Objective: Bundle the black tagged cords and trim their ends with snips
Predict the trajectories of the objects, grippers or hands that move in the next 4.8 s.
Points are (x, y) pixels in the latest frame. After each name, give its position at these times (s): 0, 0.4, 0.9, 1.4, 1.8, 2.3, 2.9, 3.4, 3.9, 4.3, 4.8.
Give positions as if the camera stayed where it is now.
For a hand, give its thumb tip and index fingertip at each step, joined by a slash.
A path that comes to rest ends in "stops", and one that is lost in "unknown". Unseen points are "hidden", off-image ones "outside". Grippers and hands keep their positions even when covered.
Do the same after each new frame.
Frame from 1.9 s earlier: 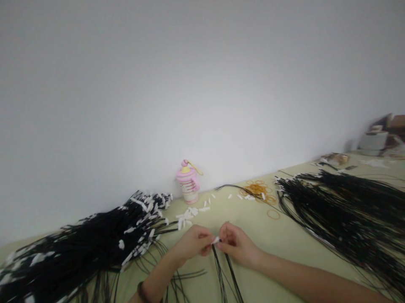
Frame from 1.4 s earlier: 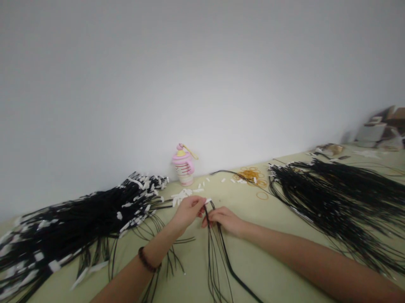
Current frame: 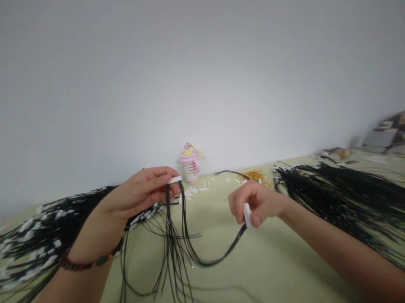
black cord bundle with white connectors: (184, 215) (219, 226) (221, 240) (199, 228) (218, 235) (223, 241) (221, 230) (226, 222) (228, 226) (235, 223) (231, 227)
left hand: (175, 179)/(180, 180) (216, 203)/(215, 211) (220, 222)/(218, 224) (201, 202)/(199, 206) (216, 211)/(217, 215) (225, 214)/(225, 221) (219, 205)/(220, 210) (219, 199)/(221, 202) (219, 201)/(223, 201) (217, 197)/(220, 205) (218, 205)/(219, 211)
right hand: (250, 233)/(237, 223) (217, 199)/(224, 202) (217, 204)/(222, 212) (221, 197)/(218, 205) (219, 202)/(217, 204) (221, 198)/(220, 198) (222, 202)/(218, 205) (218, 202)/(211, 213) (216, 198)/(216, 205) (217, 204)/(220, 209) (215, 205)/(215, 215)

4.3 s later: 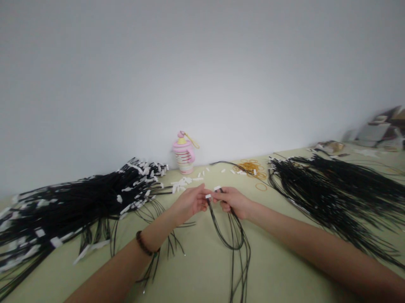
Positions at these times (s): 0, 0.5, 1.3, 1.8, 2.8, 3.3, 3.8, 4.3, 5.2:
black cord bundle with white connectors: (228, 212) (224, 216) (216, 217) (215, 220) (219, 222) (219, 221) (219, 220) (219, 219) (219, 224)
left hand: (210, 187)/(213, 195) (211, 195)/(212, 201) (206, 194)/(207, 199) (207, 197)/(206, 201) (210, 196)/(210, 201) (208, 194)/(209, 196) (207, 195)/(208, 198) (207, 193)/(208, 196) (208, 201)/(209, 203)
right hand: (210, 194)/(213, 198) (208, 195)/(208, 204) (210, 194)/(207, 201) (208, 199)/(208, 205) (206, 203)/(208, 209) (207, 203)/(210, 208) (207, 201)/(211, 207) (208, 200)/(211, 207) (206, 207)/(211, 211)

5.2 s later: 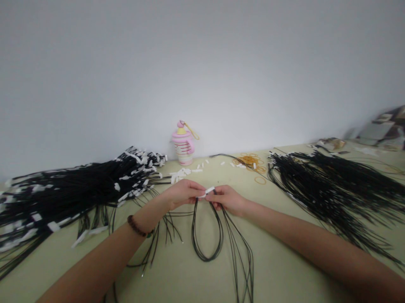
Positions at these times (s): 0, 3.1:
black cord bundle with white connectors: (216, 215) (218, 200)

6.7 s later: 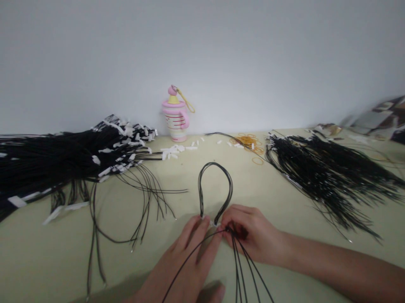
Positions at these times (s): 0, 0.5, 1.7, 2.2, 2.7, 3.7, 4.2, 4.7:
left hand: (215, 289)/(223, 234) (214, 289)/(223, 234) (214, 278)/(219, 228) (217, 282)/(221, 233) (217, 284)/(223, 231) (216, 282)/(222, 231) (214, 284)/(222, 232) (219, 285)/(222, 232)
right hand: (229, 236)/(221, 233) (229, 235)/(222, 234) (266, 159)/(269, 163) (269, 175)/(261, 155) (225, 231)/(230, 226) (231, 231)/(229, 233) (228, 228)/(232, 227) (228, 232)/(231, 232)

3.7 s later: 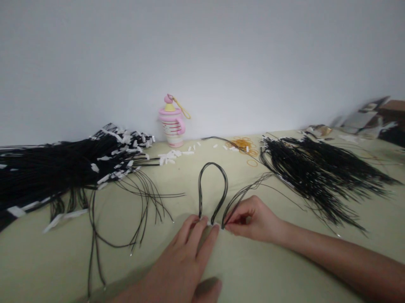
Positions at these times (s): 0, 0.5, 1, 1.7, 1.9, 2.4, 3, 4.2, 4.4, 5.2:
right hand: (226, 230)/(225, 233) (223, 228)/(227, 227) (224, 232)/(226, 232) (228, 228)/(222, 232) (228, 228)/(223, 233) (225, 234)/(227, 233) (224, 224)/(228, 226) (222, 227)/(225, 225) (221, 229)/(227, 225) (221, 226)/(229, 223)

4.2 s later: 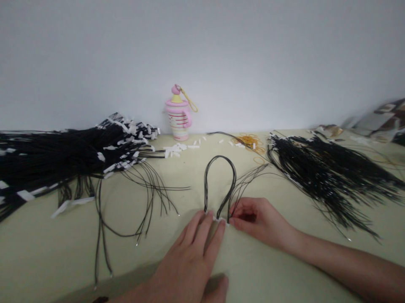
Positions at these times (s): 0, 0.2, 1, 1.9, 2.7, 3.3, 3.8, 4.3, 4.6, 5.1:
black cord bundle with white connectors: (223, 205) (223, 205) (224, 205) (223, 204) (223, 204) (224, 204) (227, 202) (226, 200) (226, 195) (225, 194)
left hand: (218, 279)/(224, 228) (216, 277)/(223, 227) (221, 279)/(223, 228) (217, 278)/(224, 226) (220, 277)/(224, 227) (218, 278)/(224, 227) (207, 274)/(224, 223) (223, 271)/(226, 220) (233, 261)/(226, 215) (237, 261)/(228, 214)
right hand: (229, 223)/(232, 221) (228, 225)/(233, 221) (228, 221)/(236, 219) (231, 221)/(233, 223) (230, 225)/(234, 222) (232, 223)/(234, 212) (232, 223)/(232, 217) (228, 219)/(232, 218) (230, 211)/(237, 204) (231, 212)/(236, 213)

